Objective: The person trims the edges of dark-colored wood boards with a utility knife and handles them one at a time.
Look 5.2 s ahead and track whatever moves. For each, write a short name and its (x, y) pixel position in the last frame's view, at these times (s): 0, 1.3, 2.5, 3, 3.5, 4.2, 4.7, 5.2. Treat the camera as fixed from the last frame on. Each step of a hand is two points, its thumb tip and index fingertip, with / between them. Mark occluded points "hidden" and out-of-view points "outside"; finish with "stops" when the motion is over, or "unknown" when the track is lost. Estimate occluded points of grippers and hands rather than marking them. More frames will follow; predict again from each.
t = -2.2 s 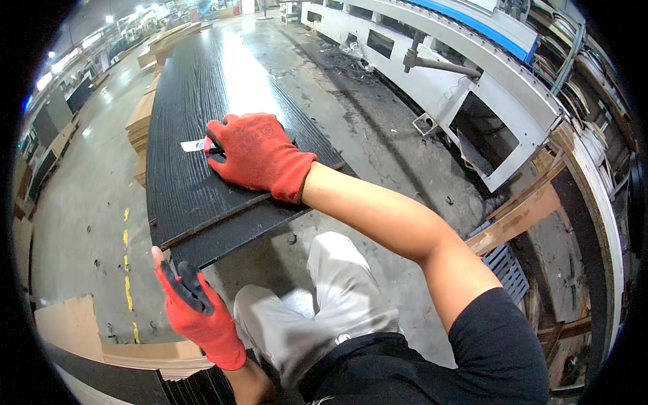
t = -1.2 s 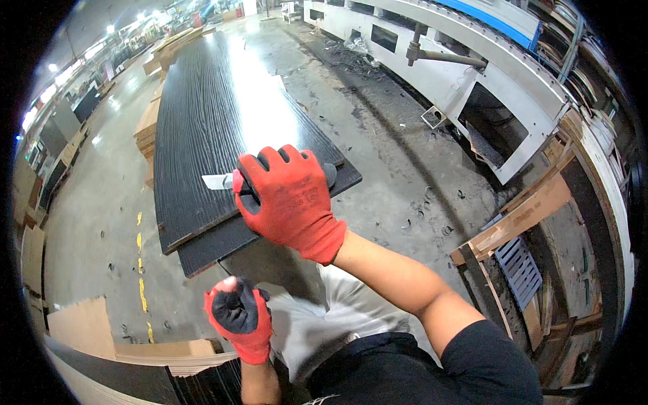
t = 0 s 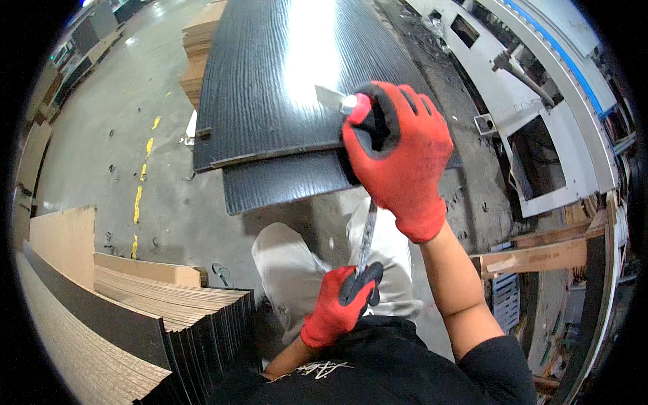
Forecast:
pink utility knife: (351, 104) (478, 158) (438, 276) (449, 248) (449, 157) (431, 86) (413, 80) (464, 143)
black wood-grain board: (294, 61) (323, 27) (351, 53) (364, 49) (312, 55) (284, 31) (282, 19) (276, 63)
black wood-grain board: (294, 177) (294, 177) (294, 177) (294, 177) (328, 163) (295, 90) (296, 83) (307, 143)
thin edge-banding strip: (367, 238) (370, 203) hidden hidden hidden hidden hidden hidden
left hand: (369, 282)/(375, 282) (305, 120)/(281, 77) (306, 180)/(327, 104) (323, 183)/(342, 118) (193, 156)/(174, 131) (217, 91)/(196, 75) (219, 79)/(201, 78) (225, 154)/(197, 132)
right hand: (356, 114)/(368, 89) (450, 135)/(456, 117) (430, 275)/(434, 272) (469, 234)/(459, 228) (422, 165)/(432, 126) (406, 96)/(413, 73) (396, 86)/(399, 83) (445, 147)/(451, 130)

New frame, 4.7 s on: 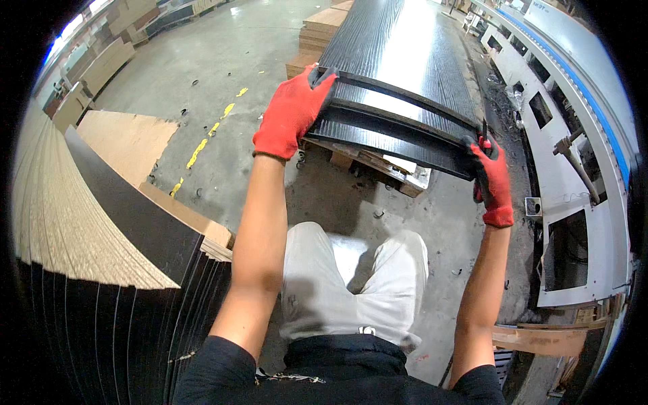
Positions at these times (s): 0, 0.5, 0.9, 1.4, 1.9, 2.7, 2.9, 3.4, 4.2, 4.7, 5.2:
pink utility knife: (485, 140) (510, 208) (511, 188) (532, 163) (346, 128) (348, 139) (360, 140) (376, 115) (399, 83) (390, 84) (387, 85)
black wood-grain board: (400, 51) (388, 85) (372, 84) (370, 80) (379, 52) (377, 74) (377, 72) (376, 66) (374, 58) (375, 53) (381, 55)
black wood-grain board: (397, 107) (395, 158) (374, 135) (369, 127) (355, 115) (352, 120) (351, 121) (349, 123) (344, 129) stops
left hand: (336, 77)/(316, 69) (325, 136)/(306, 109) (358, 146)/(300, 107) (325, 56)/(311, 30) (364, 75)/(353, 55) (356, 76)/(350, 59) (368, 77)/(365, 59) (346, 74)/(345, 56) (309, 123)/(278, 90) (409, 216)/(366, 174) (337, 183)/(314, 158)
right hand: (470, 140)/(473, 139) (493, 206)/(502, 195) (498, 186)/(495, 187) (516, 192)/(521, 157) (367, 135)/(349, 117) (375, 142)/(355, 117) (387, 146)/(371, 126) (355, 168)/(345, 152) (391, 94)/(404, 81) (385, 95)/(398, 82) (383, 99)/(396, 82)

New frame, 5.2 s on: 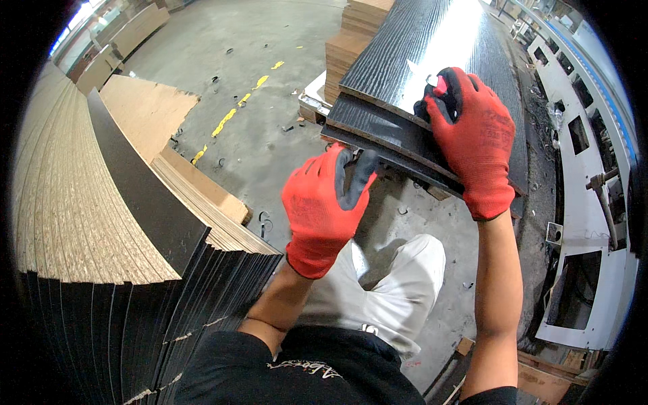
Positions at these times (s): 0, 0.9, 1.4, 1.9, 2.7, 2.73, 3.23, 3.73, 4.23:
pink utility knife: (437, 83) (444, 84) (449, 85) (449, 84) (421, 89) (425, 86) (427, 146) (415, 165) (405, 129)
black wood-grain board: (435, 49) (416, 44) (415, 42) (418, 42) (450, 29) (445, 26) (427, 46) (443, 38) (422, 40)
left hand: (366, 181)/(345, 149) (368, 164)/(353, 156) (369, 168)/(353, 145) (378, 187)/(355, 166) (357, 174)/(356, 180) (351, 165)/(348, 169) (391, 68)/(377, 46) (392, 85)/(395, 62) (391, 84)/(395, 60)
right hand: (431, 97)/(447, 82) (437, 94)/(453, 80) (441, 96)/(455, 77) (441, 96)/(457, 81) (416, 104)/(436, 89) (423, 102)/(443, 84) (449, 164)/(424, 120) (465, 197)/(433, 160) (452, 148)/(435, 108)

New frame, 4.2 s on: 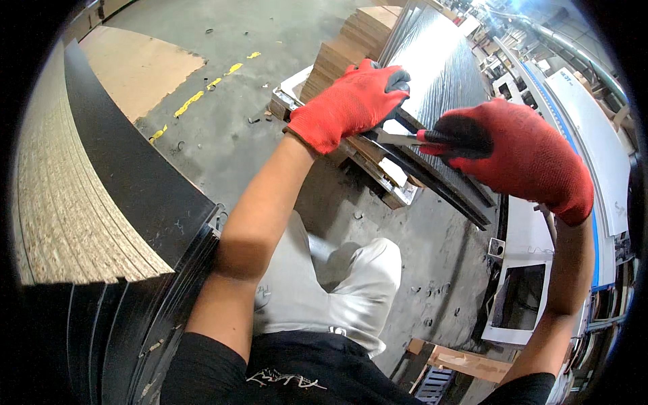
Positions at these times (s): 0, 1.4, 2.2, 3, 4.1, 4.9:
pink utility knife: (420, 140) (409, 155) (410, 152) (387, 160) (421, 166) (388, 167)
black wood-grain board: (437, 69) (437, 101) (437, 104) (440, 102) (450, 112) (436, 110)
left hand: (397, 98)/(404, 77) (401, 97)/(402, 79) (403, 94)/(402, 78) (386, 97)/(396, 82) (383, 95)/(388, 74) (383, 96)/(396, 80)
right hand: (459, 163)/(447, 128) (451, 170)/(434, 145) (447, 168)/(432, 144) (420, 169)/(411, 153) (437, 171)/(426, 149) (433, 178)/(414, 158)

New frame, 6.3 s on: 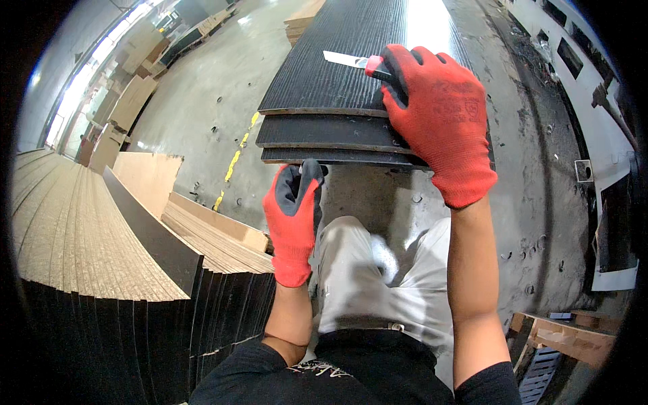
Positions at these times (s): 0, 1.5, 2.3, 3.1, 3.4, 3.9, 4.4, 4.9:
pink utility knife: (371, 65) (385, 180) (557, 362) (533, 223) (518, 163) (512, 106) (503, 96) (509, 97)
black wood-grain board: (375, 40) (377, 33) (404, 42) (387, 18) (362, 16) (360, 19) (356, 23) (375, 7)
black wood-grain board: (344, 130) (344, 130) (344, 130) (386, 133) (379, 129) (376, 91) (370, 84) (395, 81)
black wood-grain board: (349, 157) (349, 157) (349, 157) (386, 149) (384, 150) (382, 109) (376, 99) (397, 96)
left hand: (314, 178)/(308, 170) (361, 111)/(348, 75) (342, 98)/(330, 82) (291, 147)/(258, 112) (312, 162)/(270, 96) (312, 103)/(290, 74) (295, 85)/(308, 75) (321, 68)/(321, 69)
right hand: (391, 86)/(396, 61) (369, 195)/(395, 176) (548, 357)/(565, 351) (505, 230)/(526, 202) (483, 170)/(498, 144) (493, 115)/(497, 103) (491, 104)/(490, 103) (494, 108)/(497, 100)

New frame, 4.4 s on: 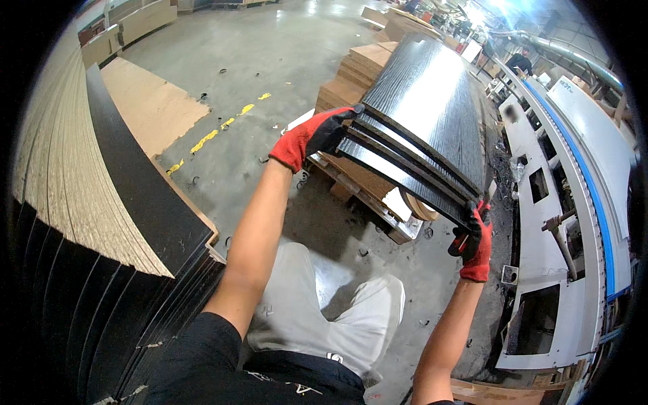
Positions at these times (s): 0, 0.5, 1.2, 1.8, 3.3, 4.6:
pink utility knife: (486, 202) (489, 205) (405, 192) (386, 166) (379, 168) (372, 181)
black wood-grain board: (425, 101) (444, 99) (442, 99) (439, 91) hidden hidden
black wood-grain board: (410, 152) (428, 160) (409, 154) hidden hidden hidden
black wood-grain board: (405, 164) (421, 171) (395, 160) hidden hidden hidden
left hand: (353, 115)/(362, 112) (381, 116)/(368, 112) (443, 140)/(438, 112) (435, 147)/(438, 118) (439, 142)/(429, 121) (442, 140)/(433, 119)
right hand: (476, 205)/(473, 203) (475, 208)/(477, 203) (418, 207)/(407, 180) (404, 176)/(384, 152) (398, 175)/(381, 156) (383, 173)/(370, 162)

